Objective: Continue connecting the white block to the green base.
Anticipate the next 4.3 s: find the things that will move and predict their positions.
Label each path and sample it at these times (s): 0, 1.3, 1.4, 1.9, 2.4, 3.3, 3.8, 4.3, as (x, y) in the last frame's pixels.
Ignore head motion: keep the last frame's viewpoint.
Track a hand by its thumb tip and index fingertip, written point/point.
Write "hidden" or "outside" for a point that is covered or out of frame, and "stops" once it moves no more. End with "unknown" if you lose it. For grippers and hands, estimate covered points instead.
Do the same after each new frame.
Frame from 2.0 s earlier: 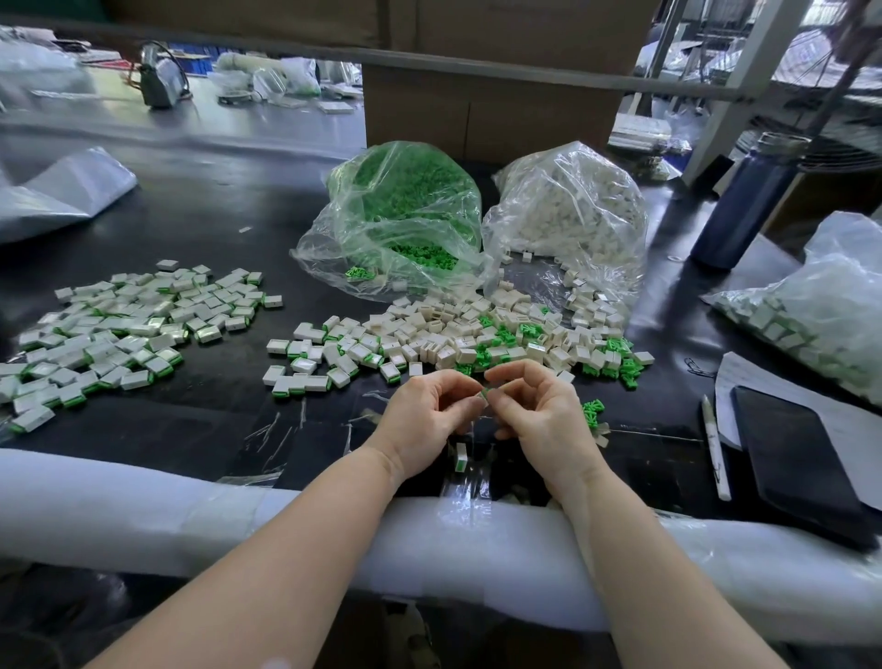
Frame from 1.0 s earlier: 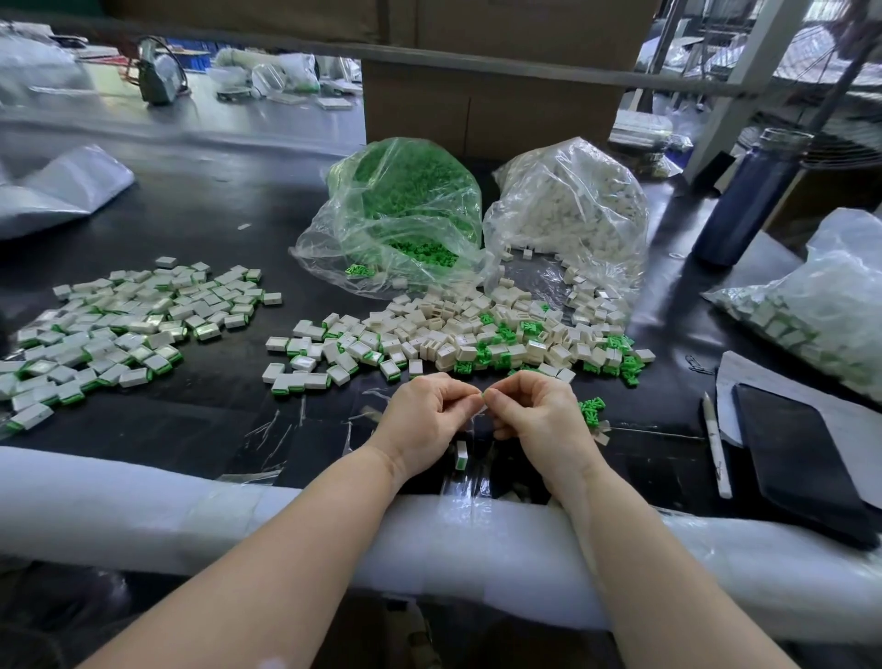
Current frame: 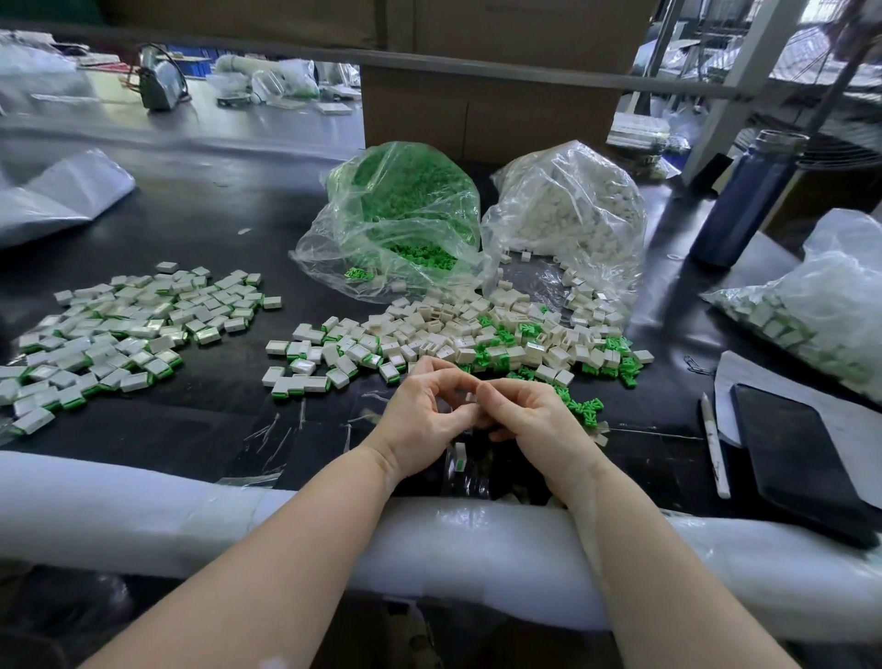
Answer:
green plastic base: hidden hidden hidden hidden (483, 398) (468, 384) (474, 388) (479, 396)
left hand: (486, 404)/(491, 392) (492, 416)/(495, 408) (491, 415)/(495, 410) (492, 413)/(494, 407) (488, 404)/(492, 393) (480, 393)/(480, 379) (476, 395)/(473, 392) (492, 405)/(483, 393)
right hand: (471, 386)/(457, 395) (467, 395)/(452, 404) (468, 395)/(453, 408) (467, 392)/(456, 408) (480, 374)/(460, 397) (486, 389)/(484, 383) (474, 395)/(472, 392) (489, 389)/(478, 395)

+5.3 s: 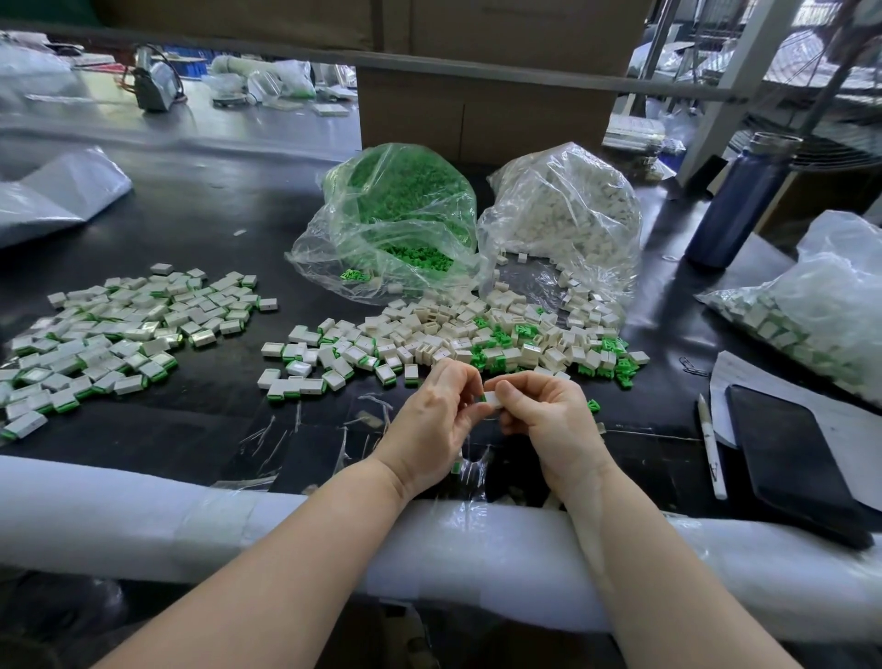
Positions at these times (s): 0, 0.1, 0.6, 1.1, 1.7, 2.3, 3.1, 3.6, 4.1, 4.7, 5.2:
left hand: (486, 396)/(479, 389) (487, 398)/(480, 391) (475, 394)/(477, 387) (477, 408)/(476, 401) (479, 407)/(476, 401) (478, 409)/(475, 401) (473, 420)/(467, 410) (472, 410)/(464, 405) (481, 402)/(477, 386) (490, 407)/(482, 394) (487, 404)/(476, 396)
right hand: (492, 385)/(482, 388) (493, 385)/(483, 388) (491, 384)/(482, 389) (489, 391)/(480, 399) (488, 388)/(480, 397) (487, 391)/(479, 400) (483, 396)/(475, 404) (480, 393)/(472, 393) (483, 381)/(479, 408) (483, 378)/(483, 413) (483, 381)/(485, 419)

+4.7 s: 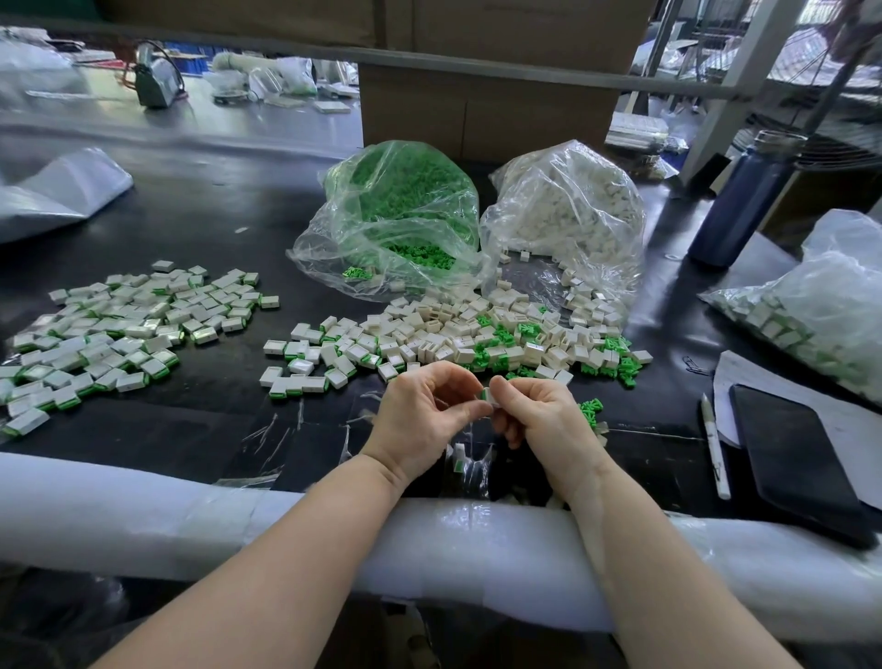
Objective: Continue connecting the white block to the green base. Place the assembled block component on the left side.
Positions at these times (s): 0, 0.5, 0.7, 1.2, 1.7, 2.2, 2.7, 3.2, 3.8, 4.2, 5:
white plastic block: (489, 396) (491, 399) (491, 399) (494, 401) (491, 404) (491, 408) (491, 401) (480, 401) (481, 396) (480, 439) (479, 439)
white plastic block: (564, 377) (564, 377) (564, 377) (564, 377) (564, 377) (564, 377) (564, 377) (564, 377) (564, 377) (562, 376) (484, 395)
left hand: (493, 406)/(485, 393) (490, 403)/(479, 395) (490, 406)/(477, 397) (483, 404)/(483, 394) (477, 408)/(475, 402) (479, 418)/(475, 412) (478, 406)/(478, 400) (468, 401)/(475, 407) (478, 398)/(479, 386) (479, 408)/(486, 415) (482, 389)/(488, 368)
right hand: (486, 376)/(486, 412) (486, 380)/(488, 418) (488, 380)/(490, 415) (490, 378)/(495, 415) (485, 383)/(489, 418) (483, 387)/(490, 421) (488, 381)/(490, 411) (477, 387)/(478, 404) (495, 369)/(483, 391) (561, 373)/(565, 357) (477, 395)/(480, 381)

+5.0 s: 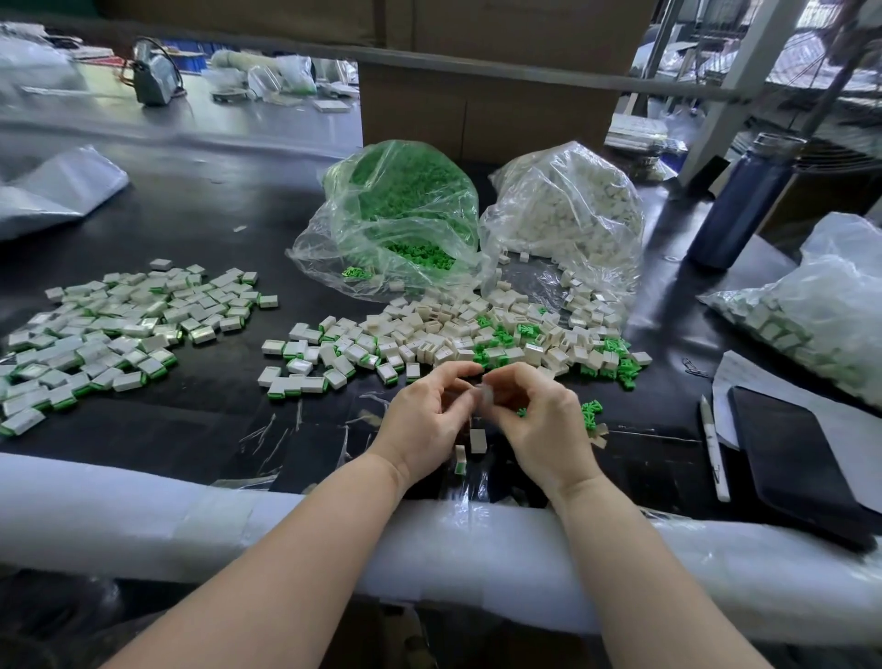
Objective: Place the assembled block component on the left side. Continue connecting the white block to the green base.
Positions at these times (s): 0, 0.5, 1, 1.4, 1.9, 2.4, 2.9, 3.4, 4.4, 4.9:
left hand: (481, 390)/(488, 369) (470, 394)/(472, 388) (471, 394)/(479, 385) (474, 394)/(483, 384) (479, 397)/(487, 391) (476, 397)/(485, 390) (475, 402)/(488, 401) (477, 405)/(489, 404) (487, 387)/(490, 389) (490, 389)/(497, 387)
right hand: (477, 396)/(479, 382) (519, 390)/(533, 393) (509, 392)/(522, 392) (495, 388)/(507, 384) (490, 388)/(500, 393) (489, 392)/(493, 395) (481, 406)/(493, 399) (480, 408)/(491, 400) (497, 380)/(494, 391) (501, 379)/(499, 393)

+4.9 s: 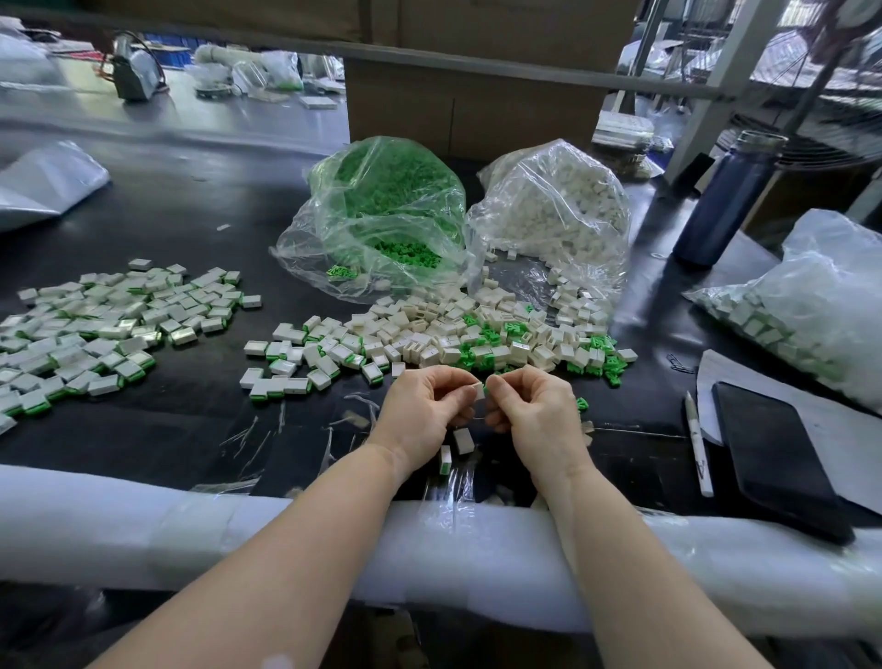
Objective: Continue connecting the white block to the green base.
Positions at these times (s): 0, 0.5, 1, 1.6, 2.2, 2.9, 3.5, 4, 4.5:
left hand: (476, 388)/(483, 386) (475, 392)/(483, 388) (476, 384)/(485, 385) (475, 398)/(479, 403) (474, 395)/(481, 390) (481, 402)/(492, 393) (487, 408)/(496, 399) (486, 410)/(496, 399) (489, 389)/(489, 384)
right hand: (487, 378)/(485, 392) (483, 383)/(483, 397) (487, 382)/(485, 387) (478, 395)/(476, 405) (473, 389)/(476, 395) (474, 383)/(456, 392) (473, 387)/(460, 394) (472, 388)/(462, 397) (481, 368)/(464, 386)

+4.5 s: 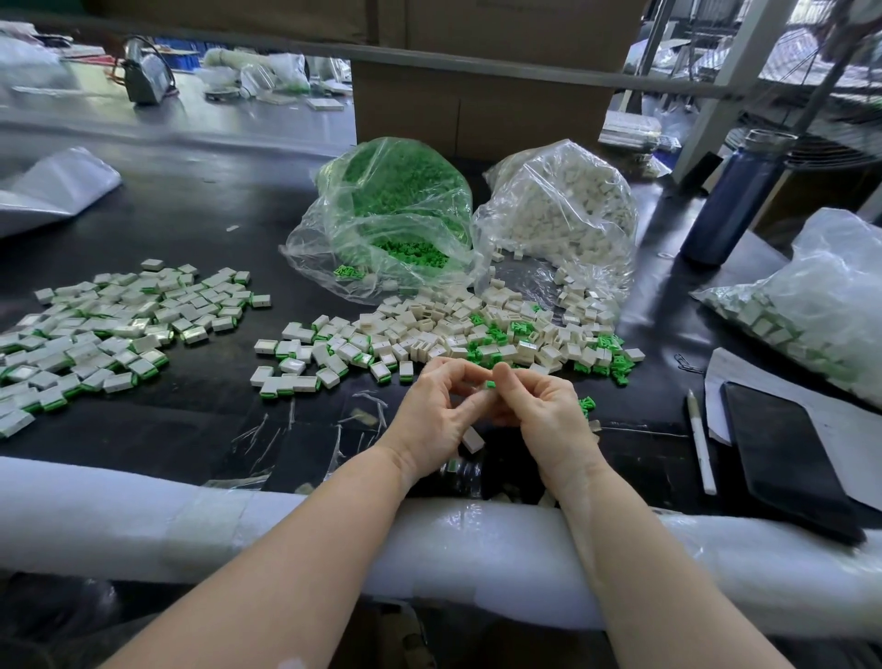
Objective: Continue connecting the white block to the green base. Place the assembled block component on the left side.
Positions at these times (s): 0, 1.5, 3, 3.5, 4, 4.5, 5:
white plastic block: (539, 368) (539, 368) (490, 379) (471, 392) (467, 384) (475, 390) (473, 392)
green plastic base: hidden hidden hidden (516, 399) (502, 394) (486, 388) (483, 392)
left hand: (496, 388)/(496, 383) (407, 375)/(398, 358) (478, 390)/(478, 369) (475, 393)/(476, 387) (472, 381)/(482, 373) (476, 388)/(483, 383) (472, 387)/(483, 382)
right hand: (488, 367)/(471, 384) (538, 382)/(545, 351) (493, 379)/(497, 380) (491, 388)/(497, 378) (496, 378)/(490, 374) (488, 385)/(484, 379) (485, 391)/(481, 388)

